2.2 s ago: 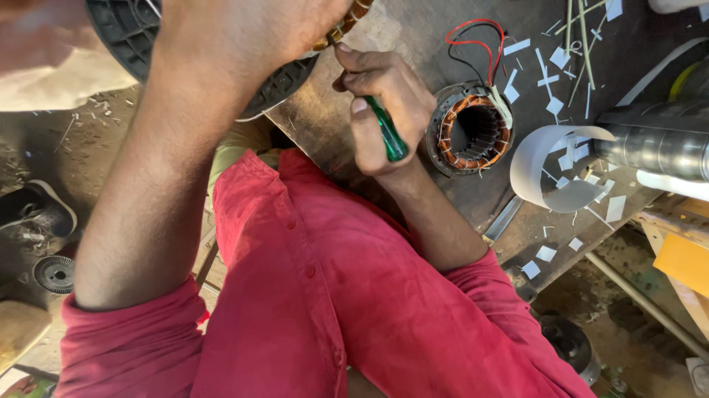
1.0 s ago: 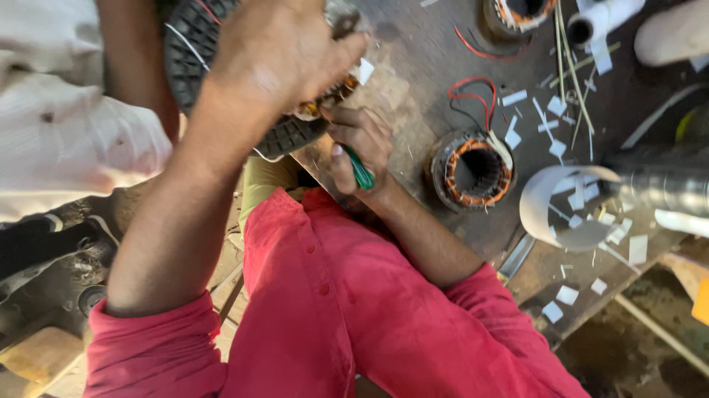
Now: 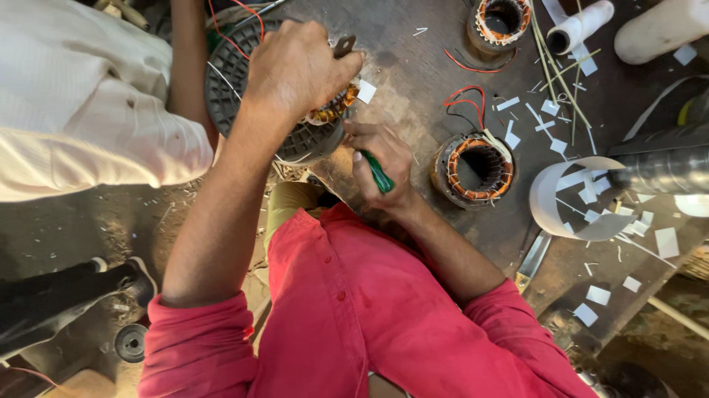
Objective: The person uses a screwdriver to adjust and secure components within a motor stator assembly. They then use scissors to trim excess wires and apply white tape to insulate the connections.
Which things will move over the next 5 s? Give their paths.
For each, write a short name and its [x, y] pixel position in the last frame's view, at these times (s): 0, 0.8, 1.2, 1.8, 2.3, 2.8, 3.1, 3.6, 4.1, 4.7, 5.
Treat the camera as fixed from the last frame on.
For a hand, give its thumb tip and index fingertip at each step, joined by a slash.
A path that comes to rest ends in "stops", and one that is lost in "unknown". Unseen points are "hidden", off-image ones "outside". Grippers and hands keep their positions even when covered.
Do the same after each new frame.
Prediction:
green-handled screwdriver: [370, 163] [360, 177] [355, 178] [360, 170] [363, 148] [355, 152] [366, 165] [371, 165] [396, 141] [363, 174] [362, 171]
right hand: [360, 155]/[353, 145] [351, 169]/[349, 158] [347, 167]/[345, 155] [351, 156]/[347, 148] [349, 146]/[347, 136] [345, 140]/[338, 128] [357, 155]/[350, 145] [365, 157]/[357, 146] [388, 143]/[378, 136] [354, 169]/[351, 153] [351, 164]/[348, 149]

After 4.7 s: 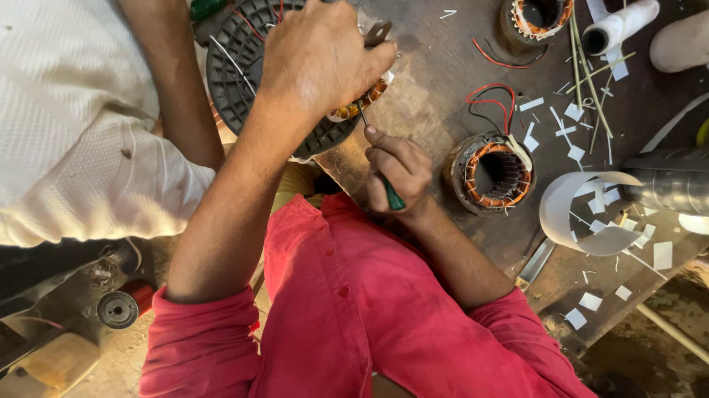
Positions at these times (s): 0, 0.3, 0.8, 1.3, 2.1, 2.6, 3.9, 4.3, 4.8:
green-handled screwdriver: [381, 175] [380, 171] [382, 150] [387, 144] [389, 146] [396, 159] [382, 148] stops
copper-wound stator with metal bracket: [359, 84] [354, 84] [352, 90] [351, 84] [379, 72] [360, 72] [354, 73] [351, 77] [355, 71]
left hand: [384, 47]/[344, 43] [386, 50]/[341, 40] [381, 48]/[349, 53] [401, 58]/[339, 57] [398, 39]/[364, 26] [385, 44]/[349, 33] [374, 48]/[343, 25] [386, 47]/[340, 33] [386, 41]/outside
right hand: [371, 168]/[370, 151] [369, 163]/[367, 147] [370, 138]/[364, 125] [375, 136]/[370, 126] [379, 139]/[372, 128] [387, 153]/[381, 142] [365, 138]/[360, 128] [366, 139]/[360, 130] [373, 138]/[368, 124]

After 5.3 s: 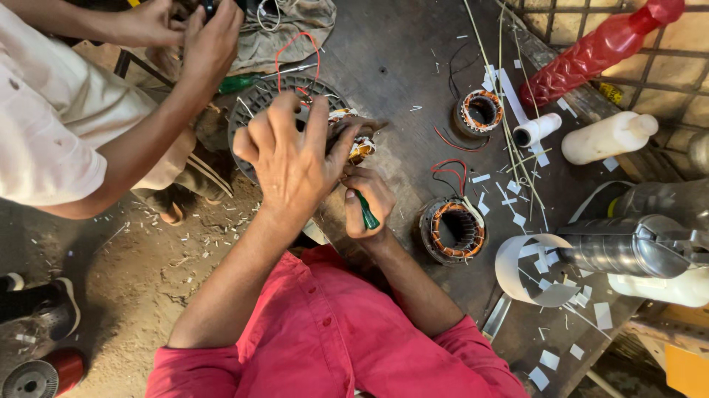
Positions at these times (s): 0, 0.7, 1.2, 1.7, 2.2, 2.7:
green-handled screwdriver: [361, 202] [363, 200] [356, 205] [367, 216] [383, 205] [389, 199]
left hand: [356, 124]/[317, 97] [371, 128]/[355, 105] [365, 130]/[339, 120] [367, 121]/[340, 107] stops
right hand: [352, 193]/[348, 181] [352, 191]/[348, 180] [346, 196]/[345, 186] [357, 203]/[355, 194] [376, 202]/[369, 194] [379, 200]/[372, 190]

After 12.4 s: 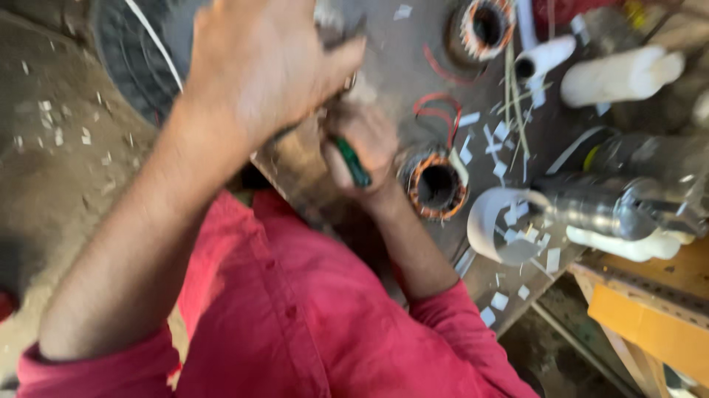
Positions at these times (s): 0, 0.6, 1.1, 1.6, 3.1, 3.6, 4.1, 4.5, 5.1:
green-handled screwdriver: [348, 156] [348, 158] [347, 142] [343, 158] [337, 151] [352, 152] [350, 147] [344, 118] [348, 140]
copper-wound stator with metal bracket: [332, 66] [334, 67] [325, 62] [312, 55] hidden hidden [321, 67] [330, 49] [333, 43]
left hand: [361, 36]/[304, 1] [365, 43]/[308, 4] [351, 30]/outside [338, 14]/[305, 8] unknown
right hand: [327, 133]/[327, 120] [330, 138]/[332, 124] [328, 132]/[326, 121] [323, 144]/[322, 143] [329, 139]/[318, 135] [338, 136]/[330, 135] [337, 124]/[327, 115] [337, 136]/[324, 119] [334, 142]/[326, 129]

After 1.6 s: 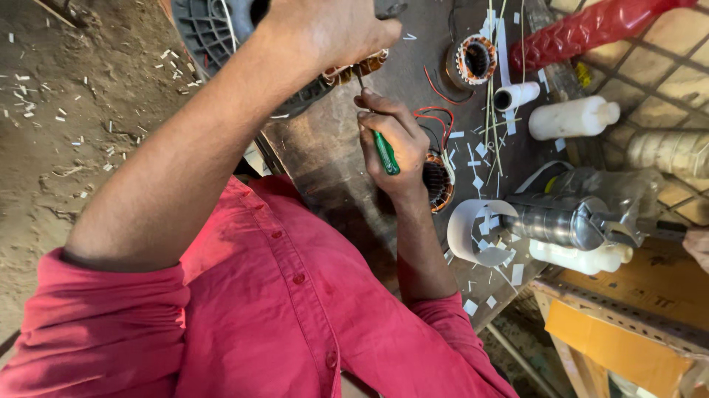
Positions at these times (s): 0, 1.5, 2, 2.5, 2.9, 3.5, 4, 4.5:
green-handled screwdriver: [378, 135] [371, 131] [383, 133] [380, 131] [382, 103] [384, 120] [386, 130] [387, 126]
copper-wound stator with metal bracket: [357, 53] hidden hidden [362, 64] [374, 49] [378, 44] [374, 55] [368, 49]
right hand: [362, 123]/[364, 119] [364, 122]/[358, 115] [372, 120]/[368, 115] [371, 111]/[366, 100] [374, 117]/[366, 102] [372, 121]/[367, 109] [372, 132]/[369, 116] [374, 126]/[370, 115]

